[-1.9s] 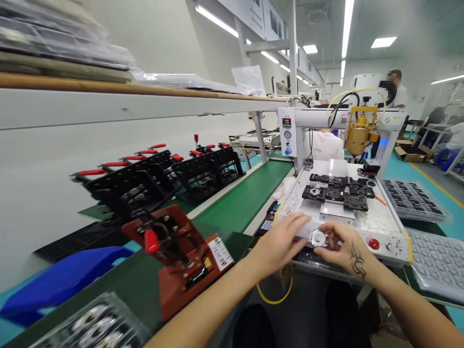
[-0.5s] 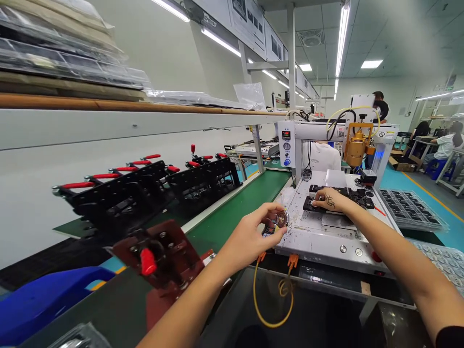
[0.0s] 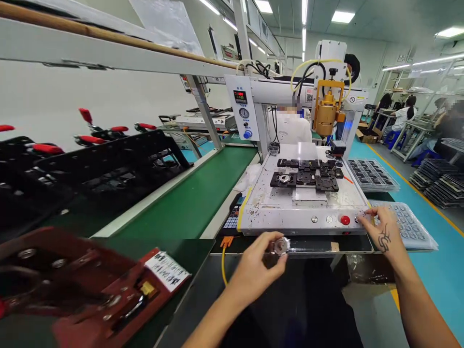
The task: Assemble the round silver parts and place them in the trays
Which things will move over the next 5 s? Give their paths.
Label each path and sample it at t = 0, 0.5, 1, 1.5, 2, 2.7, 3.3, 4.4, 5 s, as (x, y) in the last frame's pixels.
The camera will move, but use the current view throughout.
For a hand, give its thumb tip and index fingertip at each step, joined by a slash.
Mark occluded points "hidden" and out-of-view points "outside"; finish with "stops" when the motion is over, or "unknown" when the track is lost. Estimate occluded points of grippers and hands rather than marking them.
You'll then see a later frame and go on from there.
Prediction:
round silver watch case: (281, 246) (307, 276) (304, 263) (302, 253) (302, 260) (292, 270) (289, 281) (290, 287) (289, 285)
small silver disc: hidden (309, 244) (307, 249) hidden hidden (308, 262) (308, 275) (291, 288) (290, 282)
clear plastic film strip: (312, 247) (307, 249) (301, 252) (306, 247) (310, 246) hidden hidden hidden hidden
left hand: (282, 256)/(285, 240) (305, 285)/(311, 269) (304, 274)/(310, 257) (302, 262)/(305, 249) (301, 267)/(305, 255) (302, 280)/(292, 264) (288, 283)/(292, 267) (293, 289)/(298, 270) (294, 290)/(295, 272)
right hand: (361, 210)/(367, 211) (330, 255)/(323, 253) (310, 254)/(305, 250) (319, 271)/(311, 272) (322, 250)/(320, 250) (309, 258)/(313, 261) (311, 268)/(318, 280) (296, 280)/(305, 288) (296, 283)/(304, 281)

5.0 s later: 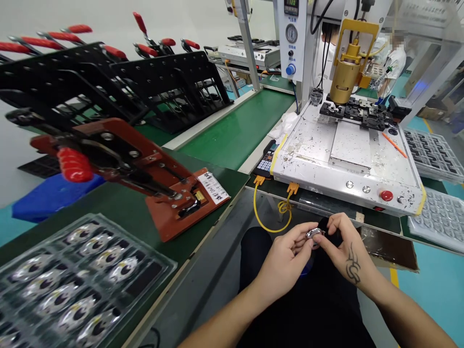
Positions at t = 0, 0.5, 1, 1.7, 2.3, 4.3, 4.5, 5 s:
round silver watch case: (314, 235) (304, 226) (280, 232) (224, 194) (201, 192) hidden hidden hidden
round silver watch case: hidden hidden hidden (139, 222) (159, 211) hidden outside outside
round silver watch case: (98, 327) (98, 327) (98, 327) (98, 327) (98, 327) (98, 327) (99, 328) (196, 247)
small silver disc: (315, 233) (304, 225) (281, 232) (224, 194) (201, 192) hidden hidden hidden
red-handled press lever: (75, 164) (75, 164) (75, 164) outside (67, 160) stops
left hand: (317, 240)/(320, 226) (307, 233)/(301, 222) (276, 233)/(276, 229) unknown
right hand: (319, 235)/(326, 236) (307, 226)/(309, 227) (289, 241)/(273, 222) (229, 206)/(223, 189) (200, 201)/(194, 193) (221, 234)/(209, 223) (238, 243)/(235, 225) (255, 235)/(242, 227)

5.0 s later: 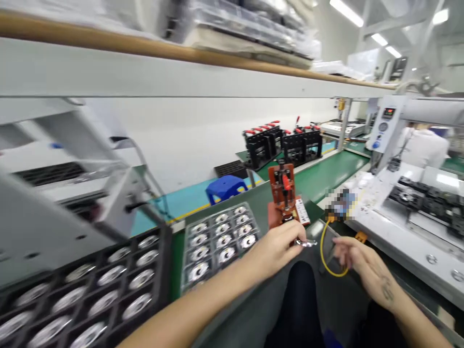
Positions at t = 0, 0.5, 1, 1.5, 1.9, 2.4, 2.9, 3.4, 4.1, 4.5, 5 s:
round silver watch case: (406, 197) (406, 197) (405, 192) (404, 193) (404, 188) (394, 179) (367, 209) (399, 282) (381, 277) (381, 283) (381, 283)
round silver watch case: (306, 243) (383, 245) outside outside outside (408, 192) (410, 194) (425, 179) stops
small silver disc: hidden hidden hidden hidden hidden hidden hidden hidden (396, 269) (391, 275) outside
clear plastic film strip: hidden hidden hidden hidden hidden hidden hidden hidden (396, 276) (393, 283) (410, 304)
left hand: (299, 243)/(303, 247) (375, 247)/(384, 249) (407, 198)/(408, 188) (404, 202)/(402, 193) (405, 197)/(406, 189) (399, 190)/(402, 177) (372, 219)/(373, 204) (393, 289)/(402, 278) (378, 286)/(390, 277) (376, 291)/(389, 284) (376, 291)/(385, 283)
right hand: (349, 251)/(335, 244) (373, 257)/(372, 237) outside outside (460, 225)/(459, 217) (400, 192)/(402, 190) (412, 190)/(412, 189) outside (405, 277)/(393, 266) (394, 277)/(388, 273) outside

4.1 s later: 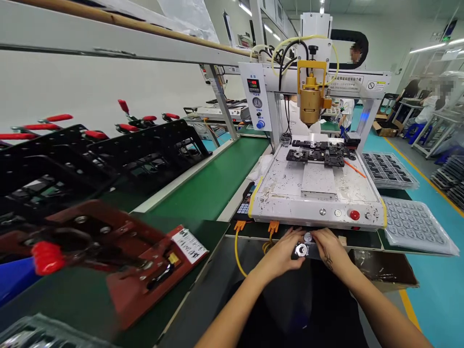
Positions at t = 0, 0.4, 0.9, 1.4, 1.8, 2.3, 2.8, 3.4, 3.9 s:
round silver watch case: (301, 250) (302, 255) (302, 256) (301, 252) (291, 250) (292, 255) (292, 253) (293, 253) (291, 248)
small silver disc: (308, 237) (307, 243) (354, 194) hidden hidden hidden hidden hidden hidden
small silver disc: hidden hidden hidden hidden (298, 239) (301, 240) (298, 241) (350, 191) hidden
clear plastic film strip: (310, 242) (310, 248) (322, 256) (309, 248) (302, 246) (302, 244) (302, 246) (320, 254) (316, 241)
left hand: (301, 260)/(306, 247) (300, 266)/(306, 253) (299, 267)/(303, 255) (301, 261)/(304, 247) (291, 261)/(296, 248) (288, 265)/(296, 254) (290, 261)/(298, 250) (292, 262)/(297, 251) (292, 260)/(296, 246)
right hand: (315, 237)/(306, 235) (309, 244)/(305, 242) (355, 199)/(353, 200) (311, 240)/(304, 241) (301, 243)/(298, 240) (304, 250)/(298, 249) (303, 247)/(298, 246) (351, 187)/(352, 188) (301, 239)/(296, 237)

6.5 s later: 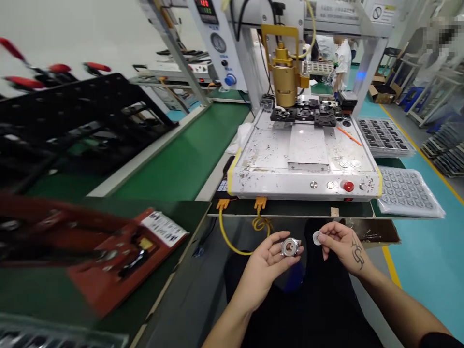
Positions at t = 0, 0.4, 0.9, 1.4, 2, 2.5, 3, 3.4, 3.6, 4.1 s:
round silver watch case: (290, 247) (277, 250) (274, 252) (274, 254) (276, 257) (277, 254) (264, 244) (238, 262) (226, 256) (174, 239)
small silver disc: (317, 238) (298, 241) (295, 245) (286, 251) (277, 256) (278, 252) (264, 242) (239, 261) (226, 256) (174, 239)
left hand: (297, 257)/(289, 236) (271, 250)/(280, 237) (265, 254)/(277, 238) (266, 256)/(277, 239) (268, 262)/(280, 242) (278, 260)/(281, 242) (262, 254)/(259, 235) (242, 261)/(245, 262) (188, 267)/(203, 259) unknown
right hand: (317, 235)/(319, 236) (298, 235)/(303, 241) (294, 238)/(303, 248) (287, 244)/(296, 251) (282, 249)/(291, 256) (283, 250)/(293, 253) (264, 245)/(274, 245) (248, 273)/(226, 260) (233, 266)/(206, 257) (177, 253)/(160, 237)

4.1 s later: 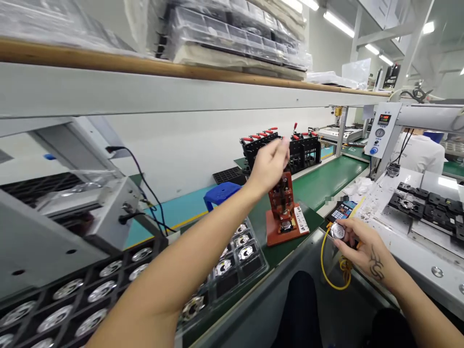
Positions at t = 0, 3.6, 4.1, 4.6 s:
right hand: (336, 240)/(333, 225) outside outside outside

